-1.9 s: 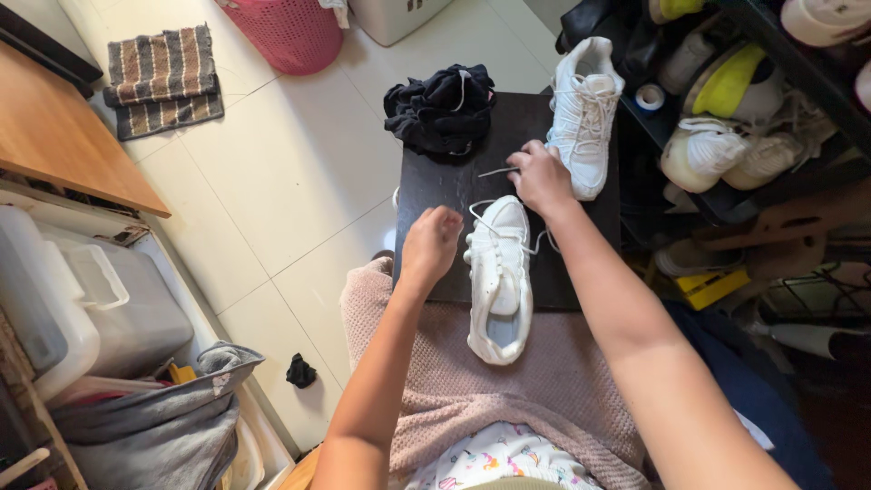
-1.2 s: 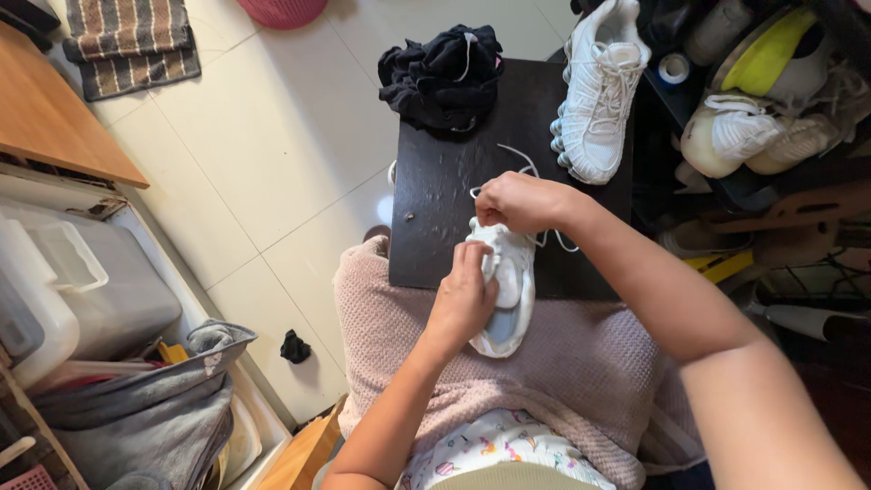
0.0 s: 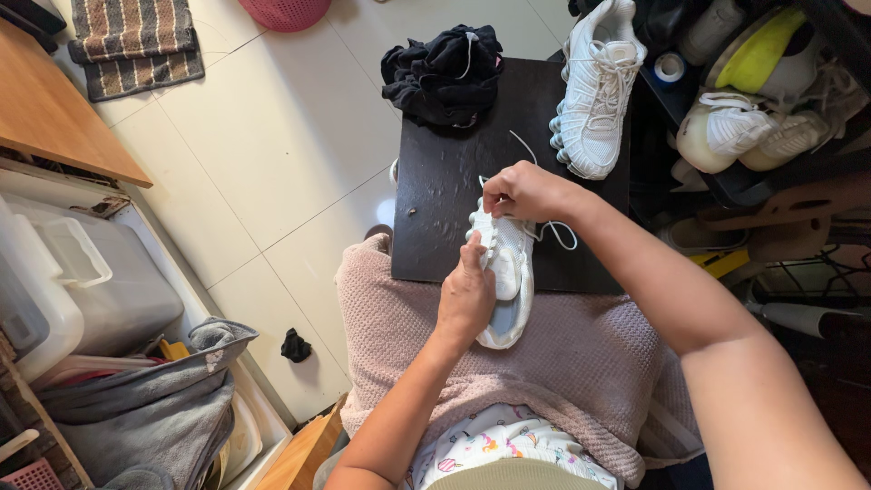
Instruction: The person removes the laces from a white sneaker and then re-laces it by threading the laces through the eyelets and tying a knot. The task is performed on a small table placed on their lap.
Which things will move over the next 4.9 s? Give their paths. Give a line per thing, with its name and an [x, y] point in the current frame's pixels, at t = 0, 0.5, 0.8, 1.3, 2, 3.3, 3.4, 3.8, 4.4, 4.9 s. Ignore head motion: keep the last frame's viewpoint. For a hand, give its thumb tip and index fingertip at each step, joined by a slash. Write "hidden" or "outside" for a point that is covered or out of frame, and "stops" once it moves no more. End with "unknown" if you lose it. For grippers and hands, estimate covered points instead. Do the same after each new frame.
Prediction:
white sneaker: [505, 268] [507, 265] [508, 265] [505, 267] [531, 303] [509, 243] [510, 243] [512, 286] [507, 251] [508, 262]
white shoelace: [535, 234] [533, 161] [532, 161] [541, 164] [551, 187] [512, 224] [514, 226] [517, 208] [607, 217] [536, 243]
left hand: [486, 270]/[472, 233] [487, 269]/[474, 230] [488, 267]/[475, 230] [480, 262]/[474, 242] [532, 275]/[539, 256] [466, 177]/[455, 164] [479, 164]/[470, 153] [475, 216]/[508, 194] [477, 224]/[500, 190] [520, 242]/[505, 239]
right hand: [495, 215]/[490, 210] [504, 230]/[491, 223] [511, 227]/[501, 223] [514, 235]/[502, 222] [586, 272]/[587, 274] [478, 265]/[480, 256] [473, 262]/[480, 255] [538, 221]/[541, 219] [844, 130]/[840, 136] [552, 200]/[544, 197]

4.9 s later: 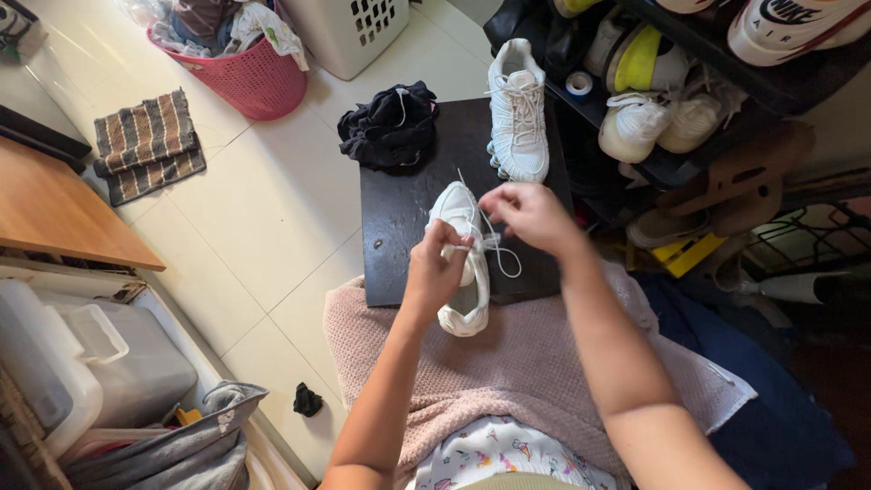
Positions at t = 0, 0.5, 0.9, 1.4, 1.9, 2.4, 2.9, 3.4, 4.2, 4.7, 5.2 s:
white sneaker: [464, 264] [459, 288] stops
white shoelace: [483, 242] [442, 234] [428, 233] [434, 200] [445, 170] [445, 162] [455, 152] [402, 145] [468, 106] [462, 153] [459, 160]
left hand: [467, 244]/[453, 242] [396, 202]/[389, 184] [369, 171]/[361, 186] [444, 21]/[470, 25] outside outside [452, 225]/[444, 212] [427, 220]/[429, 214] [475, 193]/[478, 189] [462, 0]/[476, 4] outside
right hand: [491, 204]/[485, 203] [488, 218]/[492, 212] [502, 210]/[510, 205] outside outside outside outside outside outside outside outside

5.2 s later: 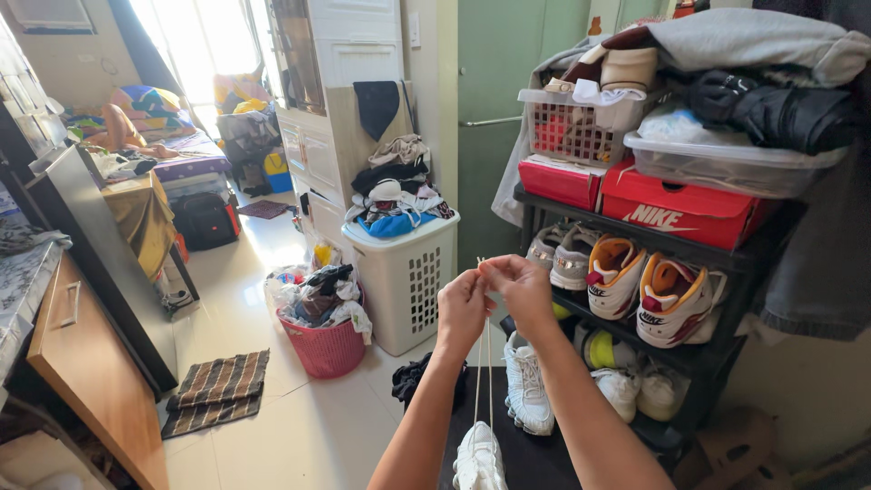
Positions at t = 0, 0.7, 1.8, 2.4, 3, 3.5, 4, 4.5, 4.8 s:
white sneaker: [479, 463] [479, 463] [479, 463] [479, 463] [486, 487] stops
white shoelace: [485, 370] [490, 367] [489, 377] [497, 354] [492, 353] [491, 353] [488, 337] [492, 374] [502, 391]
left hand: [483, 276]/[492, 279] [492, 287]/[498, 296] [498, 292]/[501, 299] [495, 424]/[497, 421] [488, 436]/[481, 440] [476, 428]/[471, 434] [491, 376]/[491, 376] [510, 330]/[508, 330] [500, 404]/[498, 400]
right hand: [487, 267]/[486, 267] [490, 276]/[491, 273] [496, 281]/[496, 280] [503, 259]/[501, 265] [496, 265]/[499, 269] [500, 267]/[501, 271] [491, 260]/[496, 265] [492, 266]/[496, 270] [506, 337]/[509, 342]

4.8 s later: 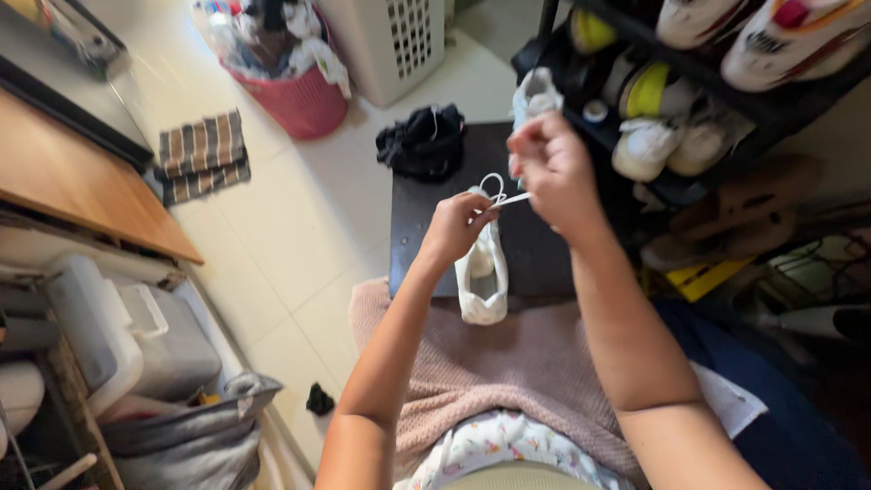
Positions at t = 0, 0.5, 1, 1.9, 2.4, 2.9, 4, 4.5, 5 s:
white shoelace: [504, 200] [532, 186] [453, 227] [441, 205] [443, 207] [444, 207] [439, 203] [455, 270] [482, 269]
left hand: [500, 210]/[496, 205] [501, 228]/[500, 222] [438, 195]/[432, 197] [468, 277]/[457, 271] [472, 286]/[461, 276] [472, 289]/[461, 280] [472, 286]/[461, 273] [471, 278]/[459, 272] [472, 286]/[461, 274]
right hand: [517, 129]/[520, 137] [664, 23]/[654, 46] [511, 189]/[508, 185] [492, 239]/[490, 236] [491, 241]/[489, 238] [492, 243]/[489, 241] [484, 251]/[474, 243] [434, 404]/[427, 403] [618, 409]/[598, 415]

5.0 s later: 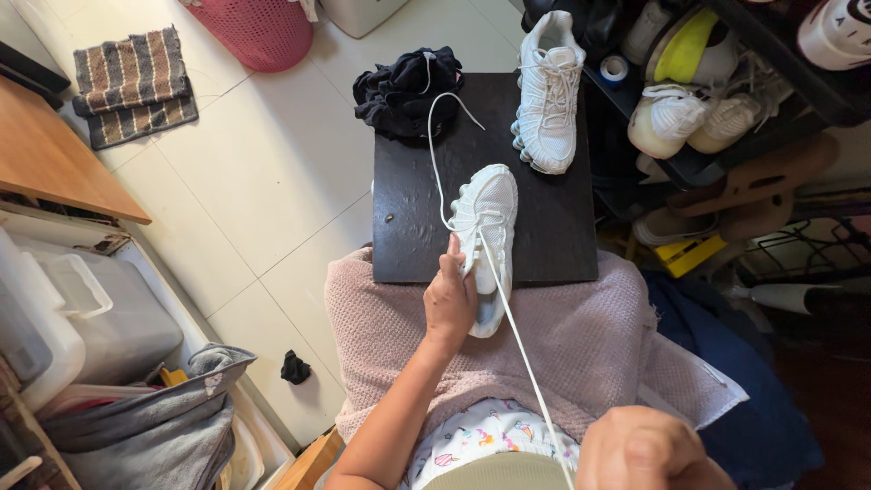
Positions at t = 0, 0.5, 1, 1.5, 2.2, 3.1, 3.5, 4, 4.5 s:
white shoelace: [501, 289] [547, 267] [530, 197] [516, 217] [479, 227] stops
left hand: [467, 271]/[456, 257] [468, 278]/[458, 263] [464, 280]/[451, 256] [463, 279]/[459, 268] [484, 288]/[487, 271] [496, 288]/[489, 274] stops
right hand: outside [677, 338]/[672, 346] [678, 42]/[683, 44] [586, 134]/[584, 133] [504, 263]/[502, 257] [505, 246]/[503, 240] [504, 254]/[501, 250] [511, 257]/[494, 253] [509, 260]/[493, 258]

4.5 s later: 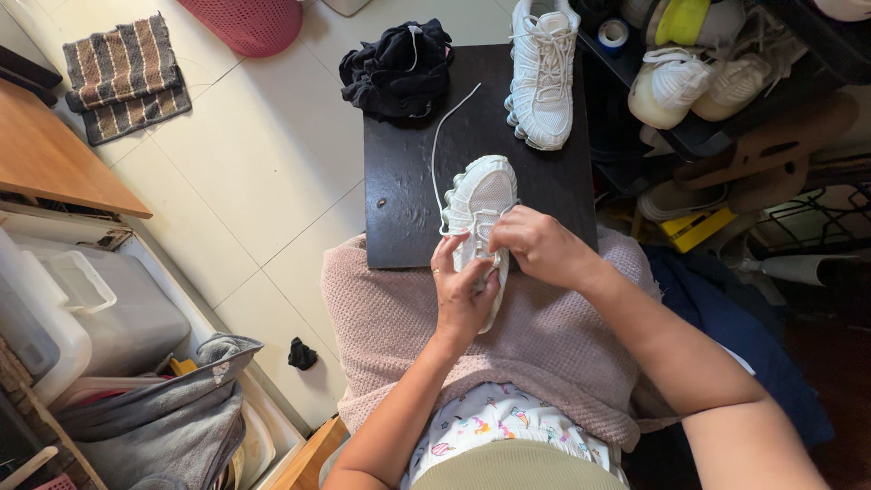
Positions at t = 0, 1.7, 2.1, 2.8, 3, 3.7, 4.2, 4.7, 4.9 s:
white shoelace: [478, 218] [508, 244] [507, 257] [468, 224] [469, 226] [440, 213] stops
left hand: [494, 277]/[491, 262] [515, 282]/[484, 254] [508, 283]/[488, 256] [469, 267]/[457, 263] [468, 272]/[458, 266] stops
right hand: [509, 248]/[492, 247] [864, 246]/[854, 248] [598, 238]/[595, 221] [503, 271]/[493, 266] [511, 258]/[504, 255] [486, 249]/[483, 247] [489, 249]/[479, 244] stops

